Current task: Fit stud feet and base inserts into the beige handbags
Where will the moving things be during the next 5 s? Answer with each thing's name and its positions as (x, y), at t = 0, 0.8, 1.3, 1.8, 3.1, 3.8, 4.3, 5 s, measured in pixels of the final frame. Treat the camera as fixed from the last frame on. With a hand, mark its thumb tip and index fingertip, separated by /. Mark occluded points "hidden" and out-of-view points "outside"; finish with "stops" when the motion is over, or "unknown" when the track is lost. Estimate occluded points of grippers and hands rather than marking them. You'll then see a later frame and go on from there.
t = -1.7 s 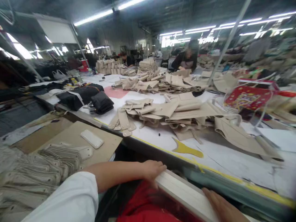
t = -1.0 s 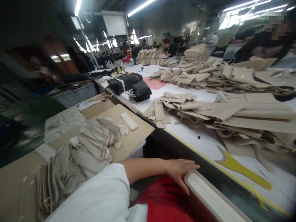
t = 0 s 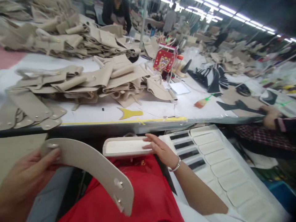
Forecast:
beige handbag: (129, 148) (135, 135) (137, 134) (134, 135) (129, 136) (135, 138) (136, 136) (132, 137)
beige base panel with stud feet: (95, 162) (128, 145) (128, 146) (129, 145) (128, 146) (131, 147) (131, 146) (131, 144)
left hand: (72, 144)/(72, 142) (114, 143)/(114, 142) (116, 141)/(116, 141) (115, 140)/(113, 143) (112, 142)/(110, 136) (154, 151)/(154, 138) (155, 150)/(155, 137) (147, 150)/(145, 137)
right hand: (150, 141)/(145, 137) (157, 143)/(160, 148) (157, 143)/(161, 148) (157, 143)/(161, 148) (153, 143)/(159, 148) (157, 145)/(161, 149) stops

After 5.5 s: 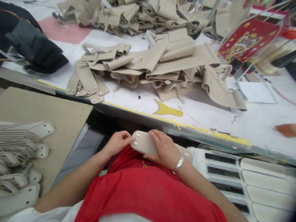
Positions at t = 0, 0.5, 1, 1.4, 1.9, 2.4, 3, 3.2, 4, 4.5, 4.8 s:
beige handbag: (155, 148) (168, 150) (164, 152) (165, 148) (169, 149) (167, 149) (170, 150) (171, 152) (170, 154) (169, 149) (152, 155)
left hand: (134, 138)/(131, 141) (132, 137)/(128, 140) (131, 138)/(127, 141) (131, 137)/(127, 141) (132, 138)/(132, 132) (134, 138)/(136, 133) stops
right hand: (146, 155)/(150, 133) (136, 152)/(140, 133) (132, 148)/(137, 135) (132, 149)/(136, 134) (132, 151)/(137, 130) (132, 148)/(136, 133) (139, 157)/(142, 133) (139, 154)/(141, 134) (132, 150)/(137, 136) (132, 150)/(136, 134) (137, 138)/(137, 132)

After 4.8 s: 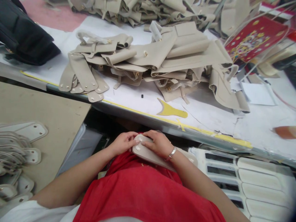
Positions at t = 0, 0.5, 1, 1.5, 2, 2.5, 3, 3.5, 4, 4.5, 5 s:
beige handbag: (160, 162) (158, 161) (181, 154) (180, 155) (177, 157) (167, 160) (167, 164) (166, 159) (167, 163) (169, 161) (169, 160)
beige base panel with stud feet: (163, 154) (164, 151) (168, 154) (166, 155) (164, 154) (167, 156) (167, 159) (167, 157) (168, 159) stops
left hand: (140, 141)/(140, 138) (138, 145)/(136, 141) (144, 141)/(139, 144) (140, 140)/(135, 143) (139, 142)/(134, 140) (161, 164)/(167, 144) (167, 172)/(171, 148) (183, 174)/(184, 152) (194, 180)/(198, 159) (192, 179)/(198, 160) (186, 177)/(194, 158)
right hand: (143, 143)/(141, 136) (142, 152)/(142, 134) (141, 157)/(147, 135) (140, 157)/(146, 135) (139, 155)/(144, 136) (181, 161)/(180, 148) (180, 160)/(179, 150) (194, 170)/(189, 154) (201, 173)/(193, 155) (200, 171)/(196, 157) (199, 171)/(197, 157)

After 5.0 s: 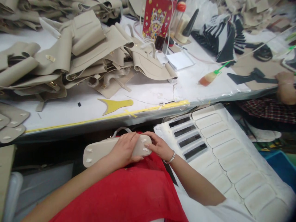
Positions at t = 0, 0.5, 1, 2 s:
beige handbag: (118, 152) (118, 147) (120, 146) (118, 159)
beige base panel with stud feet: (117, 150) (118, 145) (120, 144) (117, 149)
left hand: (140, 157)/(141, 137) (141, 151)/(142, 134) (141, 151)/(139, 134) (103, 166)/(107, 150)
right hand: (146, 145)/(144, 135) (147, 154)/(145, 129) (148, 149)/(144, 132) (134, 161)/(126, 147)

